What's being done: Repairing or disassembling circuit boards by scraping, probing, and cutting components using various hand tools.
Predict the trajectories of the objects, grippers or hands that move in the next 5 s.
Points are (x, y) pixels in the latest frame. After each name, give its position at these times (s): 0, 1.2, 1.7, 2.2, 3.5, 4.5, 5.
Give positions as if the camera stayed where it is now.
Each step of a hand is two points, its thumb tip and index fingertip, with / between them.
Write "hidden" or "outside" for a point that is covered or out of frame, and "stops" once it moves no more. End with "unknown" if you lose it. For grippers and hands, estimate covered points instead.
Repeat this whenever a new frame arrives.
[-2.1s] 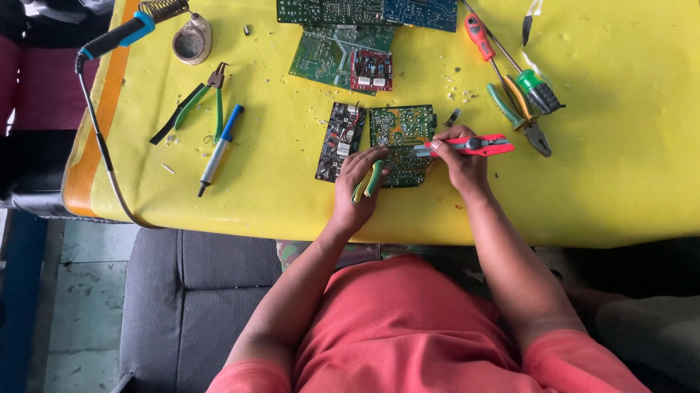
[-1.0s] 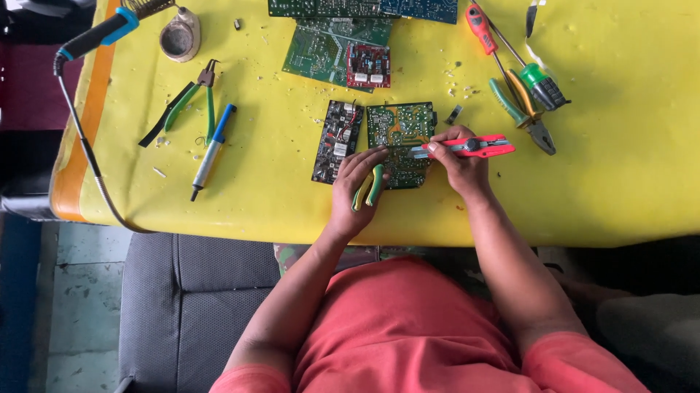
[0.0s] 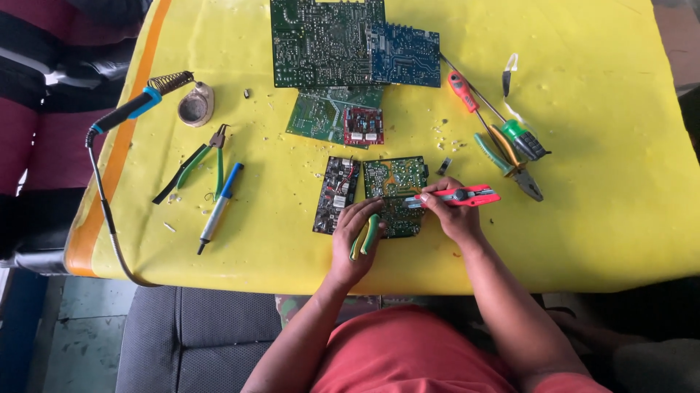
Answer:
red utility knife: (457, 196) (464, 195) (462, 194) (460, 193) (434, 169) (439, 126) (439, 147)
small green and yellow pliers: (365, 235) (365, 233) (365, 234) (365, 234) (382, 176) (421, 122) (427, 124)
green and yellow circuit board: (394, 195) (394, 196) (394, 197) (393, 196) (394, 193) (394, 175) (281, 162)
left hand: (385, 222)/(382, 203) (381, 220)/(377, 204) (381, 221)/(377, 204) (379, 220)/(377, 203) (407, 185)/(398, 183) (393, 212)/(405, 202) (277, 198)/(291, 190)
right hand: (421, 198)/(425, 195) (429, 191)/(432, 190) (428, 194)/(433, 193) (427, 187)/(431, 187) (415, 188)/(421, 179) (431, 141)/(438, 117) (454, 137)/(461, 112)

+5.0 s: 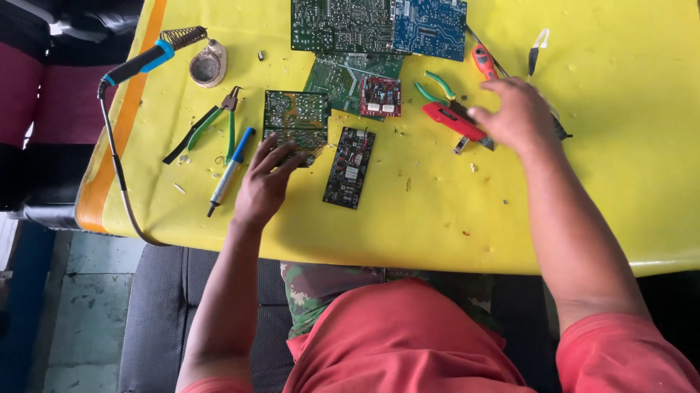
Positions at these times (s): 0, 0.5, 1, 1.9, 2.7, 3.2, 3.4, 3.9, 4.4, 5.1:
narrow black and blue circuit board: (349, 167) (354, 162) (406, 176) (402, 182) stops
blue and silver desoldering pump: (231, 171) (231, 171) (231, 171) (231, 171) (247, 160) (328, 177) (340, 175) (334, 165) (340, 185) (328, 185)
red-handled screwdriver: (491, 76) (491, 76) (491, 76) (491, 76) (491, 76) (488, 92) (486, 92) (536, 135) (492, 169) (486, 182)
left hand: (289, 164)/(304, 156) (365, 193)/(344, 155) (390, 183)/(393, 167) (346, 153)/(354, 142) (242, 149)/(232, 118) (332, 172)/(334, 152) (344, 172)/(342, 147) (350, 171)/(346, 150) (374, 185)/(368, 178) (366, 182)/(368, 184)
right hand: (475, 112)/(484, 86) (504, 105)/(511, 94) (455, 138)/(460, 116) (462, 117)/(464, 105) (521, 131)/(531, 118) (507, 125)/(511, 127) (508, 123)/(510, 125) (473, 141)/(481, 140) (427, 175)/(437, 171) (423, 179)/(428, 176)

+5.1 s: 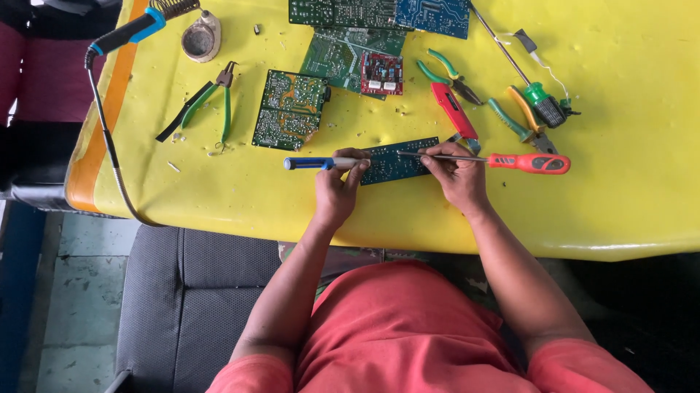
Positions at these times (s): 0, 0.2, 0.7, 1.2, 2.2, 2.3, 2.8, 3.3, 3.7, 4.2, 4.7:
red-handled screwdriver: (489, 160) (494, 156) (493, 153) (492, 150) (493, 157) (490, 156) (491, 155) (493, 151) (492, 151) (501, 146) (505, 147)
right hand: (424, 159)/(429, 156) (429, 155)/(434, 151) (425, 156)/(431, 154) (424, 156)/(431, 153) (427, 153)/(432, 149) (424, 154)/(430, 150) (426, 154)/(431, 150) (425, 155)/(431, 152) (425, 155)/(431, 151) (434, 151)/(439, 149) (439, 147)/(443, 146)

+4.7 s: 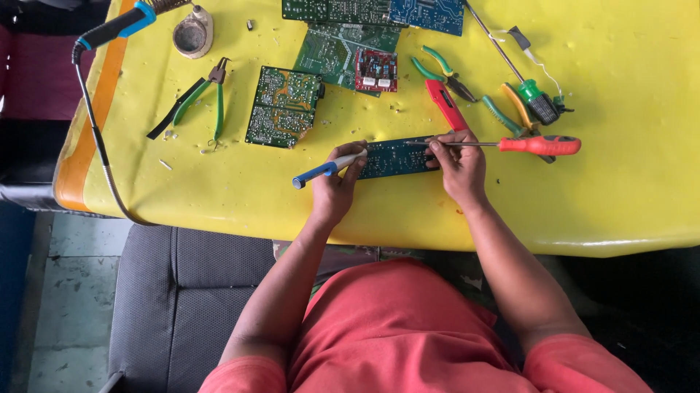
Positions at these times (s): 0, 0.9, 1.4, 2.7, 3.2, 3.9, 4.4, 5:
red-handled screwdriver: (499, 144) (502, 144) (501, 145) (496, 145) (502, 147) (505, 143) (506, 132) (502, 132)

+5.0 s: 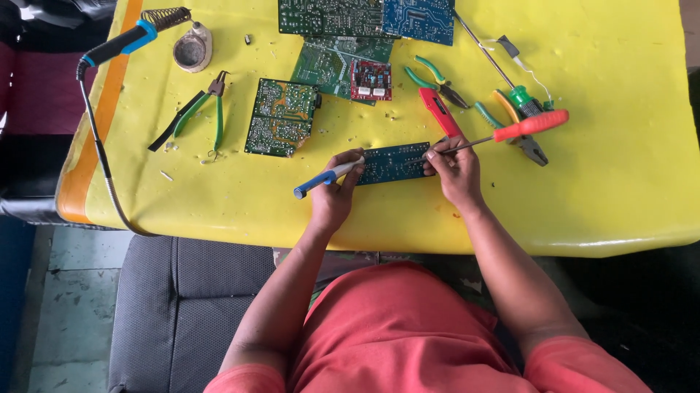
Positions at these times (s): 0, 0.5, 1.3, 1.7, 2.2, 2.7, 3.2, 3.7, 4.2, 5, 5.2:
red-handled screwdriver: (494, 136) (487, 147) (484, 148) (483, 150) (482, 149) (484, 147) (484, 147) (477, 154) (478, 151) stops
right hand: (429, 153)/(435, 152) (422, 158)/(429, 155) (420, 157)/(426, 155) (417, 158)/(423, 156) (418, 158)/(423, 156) (419, 158)/(425, 156) (419, 160)/(424, 158) (413, 165)/(418, 163) stops

